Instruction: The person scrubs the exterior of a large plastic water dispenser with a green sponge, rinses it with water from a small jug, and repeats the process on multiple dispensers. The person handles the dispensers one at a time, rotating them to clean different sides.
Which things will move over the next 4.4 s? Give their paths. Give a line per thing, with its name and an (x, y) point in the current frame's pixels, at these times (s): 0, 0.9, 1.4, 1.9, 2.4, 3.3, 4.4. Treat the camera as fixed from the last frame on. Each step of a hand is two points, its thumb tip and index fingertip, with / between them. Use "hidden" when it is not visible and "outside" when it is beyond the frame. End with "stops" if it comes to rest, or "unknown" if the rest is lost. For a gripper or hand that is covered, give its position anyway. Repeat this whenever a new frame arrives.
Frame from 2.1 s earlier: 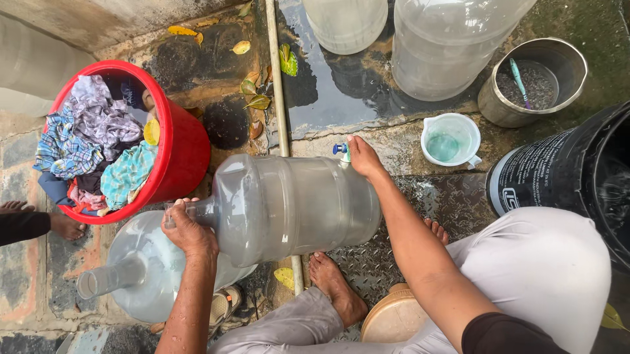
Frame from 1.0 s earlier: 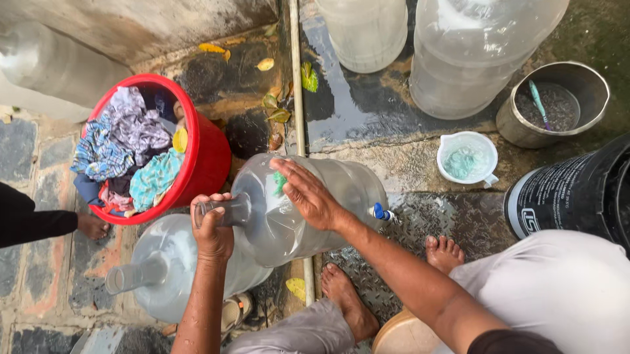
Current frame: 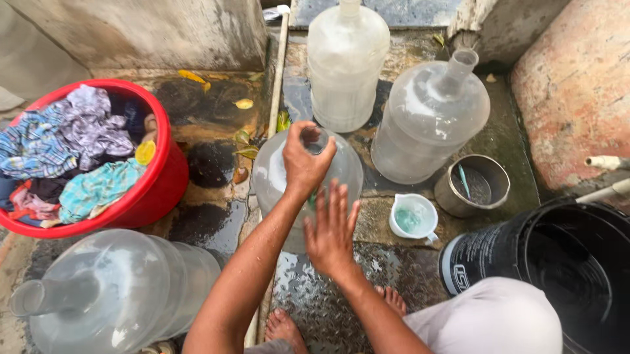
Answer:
clear water dispenser with blue tap: (305, 187) (279, 227) (303, 209) (303, 204) (303, 198) (271, 221) (277, 215)
green sponge: (313, 200) (292, 205) (408, 189) (381, 182) (323, 214) (254, 218) (300, 213)
left hand: (336, 139)/(317, 125) (200, 215)/(188, 210) (294, 201)/(277, 177) (312, 193)/(292, 162) (318, 177)/(294, 151) (207, 236)/(198, 226) (214, 222)/(203, 214)
right hand: (310, 214)/(330, 183) (299, 217)/(295, 204) (410, 194)/(413, 197) (384, 172)/(379, 165) (301, 235)/(324, 204) (277, 236)/(271, 203) (297, 224)/(304, 196)

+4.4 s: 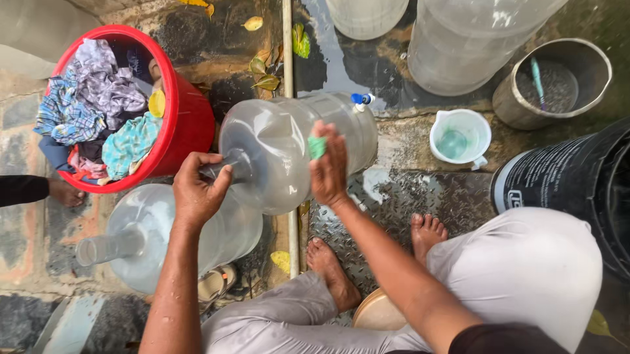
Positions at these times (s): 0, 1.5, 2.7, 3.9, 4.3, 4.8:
clear water dispenser with blue tap: (293, 151) (297, 149) (314, 144) (321, 139) (323, 133) (321, 140)
green sponge: (317, 147) (360, 109) hidden (329, 102) (340, 126) (341, 117)
left hand: (228, 168)/(217, 161) (248, 163)/(238, 155) (288, 125)/(274, 120) (303, 109)/(294, 94) (321, 115)/(302, 86) (326, 136)/(319, 104)
right hand: (314, 160)/(321, 127) (348, 105)/(367, 99) (322, 130)/(322, 98) (334, 90)/(335, 77) (347, 139)/(344, 121) (356, 118)/(338, 85)

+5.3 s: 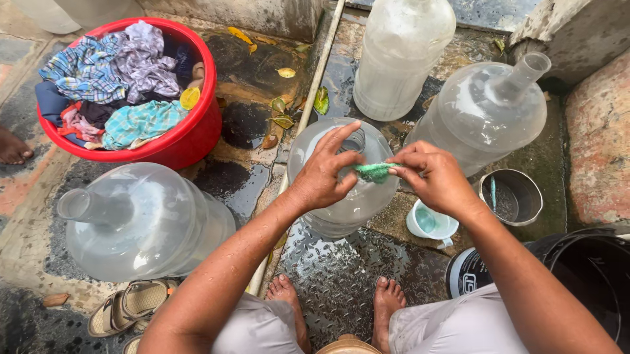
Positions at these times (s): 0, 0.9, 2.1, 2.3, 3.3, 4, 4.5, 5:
clear water dispenser with blue tap: (342, 181) (339, 179) (344, 182) (340, 181) (336, 182) (336, 172) (330, 171) (331, 171)
green sponge: (375, 172) (378, 198) (401, 179) (400, 180) (357, 196) (355, 193) (345, 182) (364, 203)
left hand: (351, 172)/(356, 166) (356, 178)/(359, 131) (361, 169)/(365, 125) (366, 163)/(355, 123) (366, 164)/(352, 128) (364, 149)/(346, 121) (353, 146)/(334, 116) (355, 140)/(336, 112)
right hand: (395, 171)/(390, 162) (376, 171)/(383, 150) (359, 186)/(382, 160) (374, 175)/(389, 149) (372, 184)/(382, 163) (362, 188)/(370, 159) (352, 173)/(359, 154) (356, 208)/(356, 195)

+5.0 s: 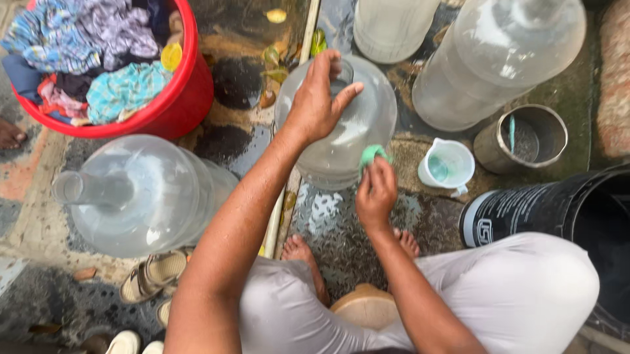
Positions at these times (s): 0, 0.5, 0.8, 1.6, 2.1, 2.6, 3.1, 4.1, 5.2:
clear water dispenser with blue tap: (335, 124) (332, 123) (330, 123) (329, 126) (331, 126) (347, 127) (325, 136) (304, 168) (292, 159)
green sponge: (373, 155) (377, 144) (374, 148) (374, 102) (371, 103) (442, 138) (418, 143) (368, 156) (371, 149)
left hand: (359, 85)/(336, 53) (354, 84)/(332, 53) (353, 85)/(328, 52) (354, 88)/(329, 56) (360, 98)/(347, 66) (335, 97)/(319, 73) (285, 116)/(270, 93) (241, 112)/(228, 106) (228, 143)/(213, 125)
right hand: (364, 161)/(364, 148) (371, 156)/(371, 145) (380, 151)/(379, 143) (369, 121)/(372, 109) (381, 108)/(381, 96) (457, 124)/(455, 132) (422, 134)/(424, 142) (360, 143)/(357, 146) (355, 146)/(355, 135)

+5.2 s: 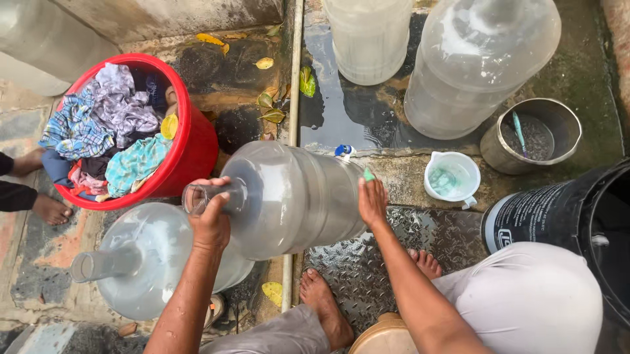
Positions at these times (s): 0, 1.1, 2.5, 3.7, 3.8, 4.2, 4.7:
clear water dispenser with blue tap: (287, 200) (285, 199) (301, 183) (298, 193) (296, 197) (319, 178) (345, 151)
green sponge: (368, 174) (369, 207) (442, 155) (258, 186) (285, 172) (353, 125) (407, 103)
left hand: (224, 197)/(208, 183) (194, 173)/(183, 179) (221, 188)/(207, 172) (205, 197)/(196, 176) (201, 189)/(197, 180) (294, 141)/(275, 130) (350, 160)/(351, 129)
right hand: (350, 175)/(351, 162) (381, 186)/(346, 196) (447, 158)/(452, 148) (283, 219)/(280, 177) (297, 201)/(292, 169) (363, 144)/(359, 124) (392, 121)/(377, 112)

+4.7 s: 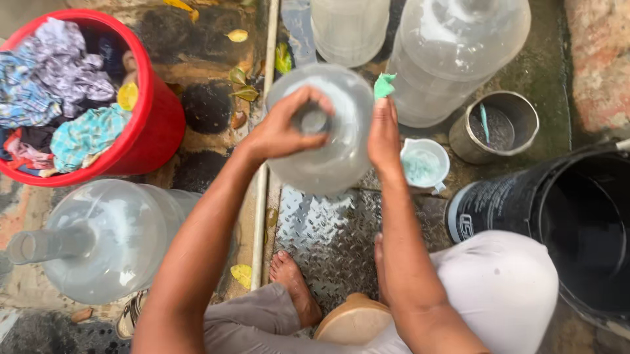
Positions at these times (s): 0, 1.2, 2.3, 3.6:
clear water dispenser with blue tap: (321, 130) (277, 184) (285, 158) (286, 168)
green sponge: (384, 86) (327, 146) (339, 134) (308, 120)
left hand: (325, 140)/(327, 108) (174, 165)/(175, 166) (228, 148)/(205, 126) (215, 149)/(190, 141)
right hand: (369, 103)/(354, 93) (321, 159)/(325, 150) (339, 147)/(349, 125) (297, 144)/(306, 119)

